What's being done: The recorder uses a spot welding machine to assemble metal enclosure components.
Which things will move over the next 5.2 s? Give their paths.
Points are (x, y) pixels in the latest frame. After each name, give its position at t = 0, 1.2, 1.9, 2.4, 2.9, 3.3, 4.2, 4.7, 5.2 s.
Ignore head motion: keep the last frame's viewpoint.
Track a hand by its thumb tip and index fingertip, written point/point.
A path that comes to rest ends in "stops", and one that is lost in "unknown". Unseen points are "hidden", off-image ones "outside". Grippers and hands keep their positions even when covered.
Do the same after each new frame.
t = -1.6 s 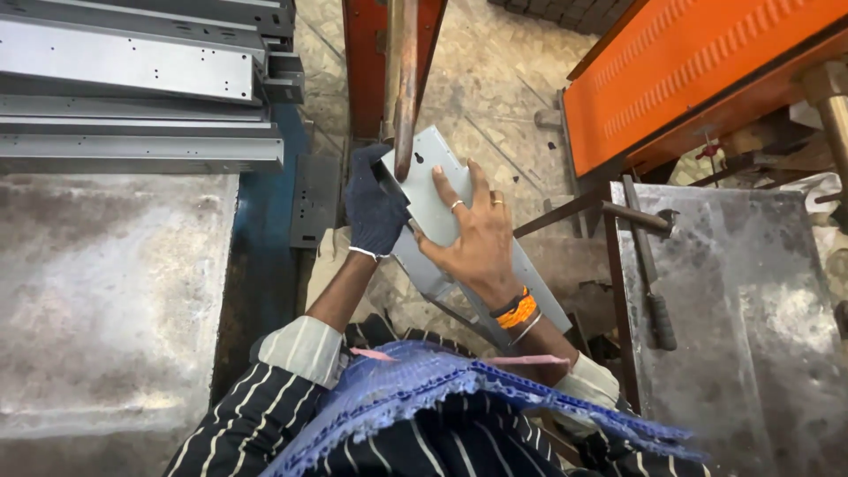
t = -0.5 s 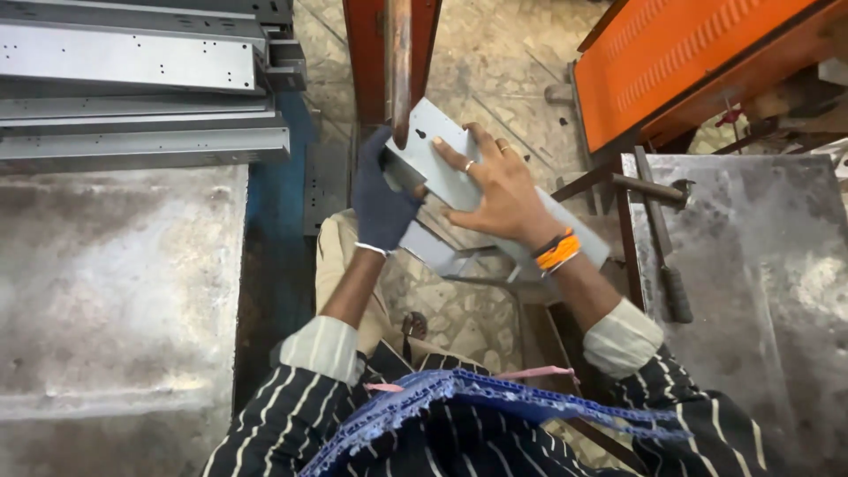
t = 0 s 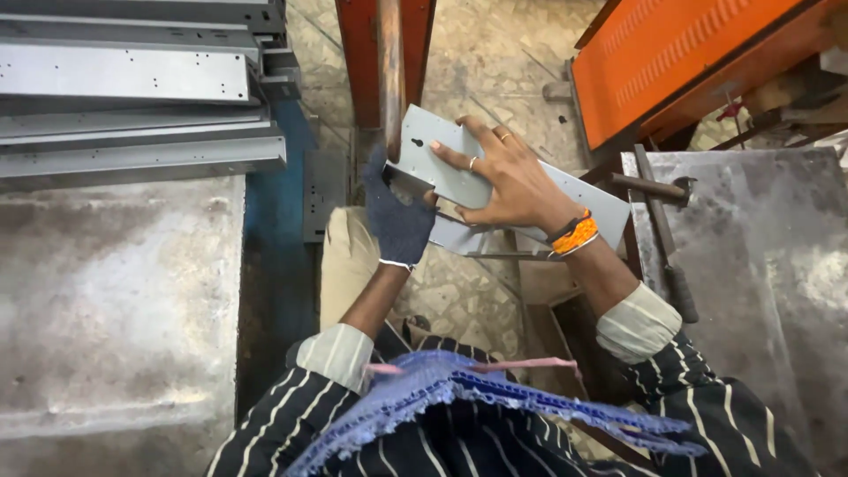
grey sheet-metal enclosure frame: (497, 196) (456, 227) (510, 298) (526, 314) (564, 289) (532, 256) (542, 242) stops
hammer: (653, 188) (653, 188) (653, 188) (653, 188) (653, 188) (653, 188) (733, 207) (754, 205) (721, 223)
small flat metal strip: hidden hidden hidden (420, 204) (503, 192) (531, 184) (520, 168) stops
left hand: (435, 189)/(380, 154) (420, 193)/(399, 139) (431, 250)/(436, 215) (419, 229)/(422, 232) (504, 215)/(498, 223) (533, 201)/(519, 217) (518, 188)/(508, 203) (525, 186)/(515, 194) (525, 186)/(514, 194)
right hand: (460, 212)/(429, 150) (430, 227)/(480, 149) (473, 296)/(526, 223) (514, 335)/(585, 251) (657, 323)/(701, 226) (663, 176)/(634, 186) (719, 230)/(709, 224) (729, 246)/(751, 216) (707, 256)/(725, 230)

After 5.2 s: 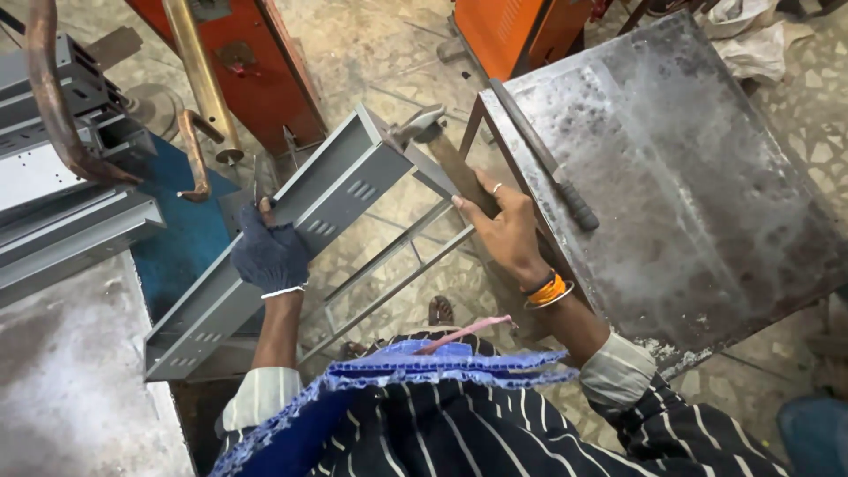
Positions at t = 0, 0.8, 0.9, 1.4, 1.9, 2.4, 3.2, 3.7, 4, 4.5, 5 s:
grey sheet-metal enclosure frame: (322, 245) (325, 249) (330, 249) (326, 250) (303, 266) (298, 272) (236, 283) (256, 294) (258, 321) (203, 372) (143, 323)
hammer: (453, 164) (526, 113) (526, 112) (507, 113) (495, 125) stops
small flat metal strip: (258, 180) (264, 185) (271, 187) (276, 185) hidden hidden (304, 258) (103, 279) (136, 273) (120, 272) (52, 214)
left hand: (264, 197)/(267, 206) (272, 203)/(273, 217) (276, 203)/(280, 216) (281, 207)/(284, 215) (285, 219)/(274, 205) (262, 259)/(255, 247) (284, 297)/(273, 258) (83, 293)/(119, 305) (132, 297)/(168, 306) (122, 293)/(158, 305) (52, 238)/(97, 246)
right hand: (455, 201)/(469, 168) (528, 142)/(535, 117) (512, 140)/(528, 112) (494, 107)/(501, 90) (325, 252)/(321, 241) (355, 257)/(368, 229) (300, 266)/(311, 258) (344, 262)/(363, 252) (350, 267)/(361, 252) (263, 286)/(256, 263) (170, 306)/(167, 193)

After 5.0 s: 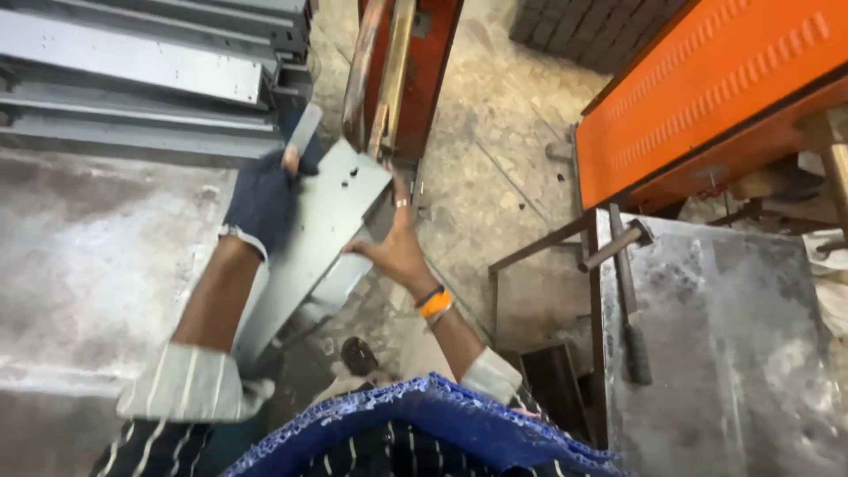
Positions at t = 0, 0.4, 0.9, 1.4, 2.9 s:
grey sheet-metal enclosure frame: (305, 252) (307, 218) (295, 224) (288, 229) (308, 234)
small flat metal strip: (303, 133) (305, 91) (290, 105) (305, 179) (398, 166)
left hand: (295, 150)/(308, 172) (296, 109)/(312, 131) (280, 122)/(297, 140) (295, 199)/(305, 190) (326, 168)/(316, 144)
right hand: (337, 253)/(391, 167) (345, 204)/(389, 133) (332, 217)/(375, 150) (363, 208)/(395, 178) (403, 171)/(401, 154)

